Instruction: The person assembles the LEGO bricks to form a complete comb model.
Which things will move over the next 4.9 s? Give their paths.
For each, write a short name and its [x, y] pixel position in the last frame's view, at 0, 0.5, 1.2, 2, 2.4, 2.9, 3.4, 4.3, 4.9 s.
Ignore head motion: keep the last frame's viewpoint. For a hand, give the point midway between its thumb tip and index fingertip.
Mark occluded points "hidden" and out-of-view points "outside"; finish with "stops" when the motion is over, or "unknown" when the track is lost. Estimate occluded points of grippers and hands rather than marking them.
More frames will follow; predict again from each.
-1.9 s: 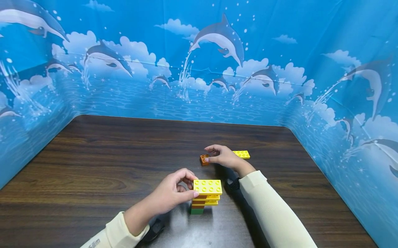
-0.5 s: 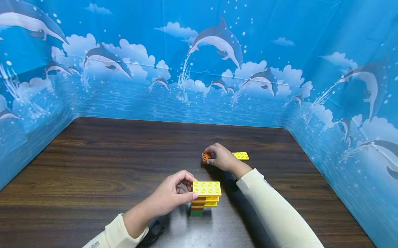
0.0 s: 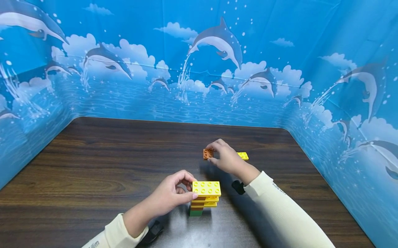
small orange-brown square brick: [208, 154] [208, 154] [207, 165] [203, 179] [201, 182] stops
right hand: [203, 156] [203, 157] [201, 168] [196, 183] [195, 185] unknown

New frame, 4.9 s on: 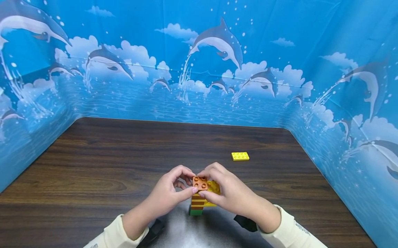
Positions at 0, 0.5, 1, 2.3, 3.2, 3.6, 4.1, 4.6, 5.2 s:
flat yellow 2x4 plate: [240, 156] [240, 156] [240, 156] [240, 156] [240, 156] [238, 156] [239, 156] [238, 156] [235, 147]
right hand: [194, 187] [195, 184] [195, 183] [216, 157] [232, 154] [234, 155] [235, 156] [235, 156] [231, 147]

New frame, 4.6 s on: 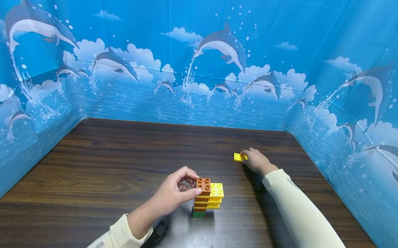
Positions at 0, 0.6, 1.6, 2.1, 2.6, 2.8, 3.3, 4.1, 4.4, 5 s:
flat yellow 2x4 plate: [241, 158] [238, 148] [227, 153] [223, 161] [218, 171] [216, 175] [213, 180] stops
right hand: [237, 158] [234, 149] [222, 153] [216, 161] [212, 172] [210, 176] [206, 180] stops

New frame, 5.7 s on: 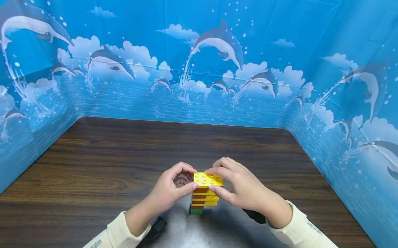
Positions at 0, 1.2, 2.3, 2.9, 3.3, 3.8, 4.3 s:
small orange-brown square brick: [201, 190] [201, 190] [201, 190] [201, 190] [201, 190] [202, 189] [201, 177]
flat yellow 2x4 plate: [208, 180] [208, 181] [208, 181] [208, 181] [208, 181] [208, 179] [207, 167]
green, orange and yellow brick comb model: [202, 200] [202, 200] [202, 200] [202, 200] [203, 200] [203, 199] [201, 192]
left hand: [193, 178] [193, 179] [188, 187] [192, 194] [191, 195] [191, 194] [190, 187]
right hand: [203, 182] [203, 183] [214, 187] [208, 194] [208, 195] [206, 194] [207, 188]

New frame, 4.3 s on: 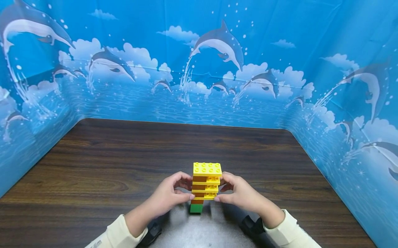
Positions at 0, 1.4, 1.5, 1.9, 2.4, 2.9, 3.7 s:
small orange-brown square brick: [200, 179] [198, 149] [199, 149] [200, 149] [201, 152] [200, 155] [201, 157]
flat yellow 2x4 plate: [207, 169] [204, 143] [204, 143] [205, 145] [206, 149] [205, 152] [205, 155]
green, orange and yellow brick comb model: [201, 194] [201, 173] [201, 173] [202, 173] [203, 176] stops
left hand: [190, 188] [190, 168] [190, 168] [191, 168] [192, 171] stops
right hand: [208, 190] [209, 167] [209, 167] [210, 168] [210, 171] stops

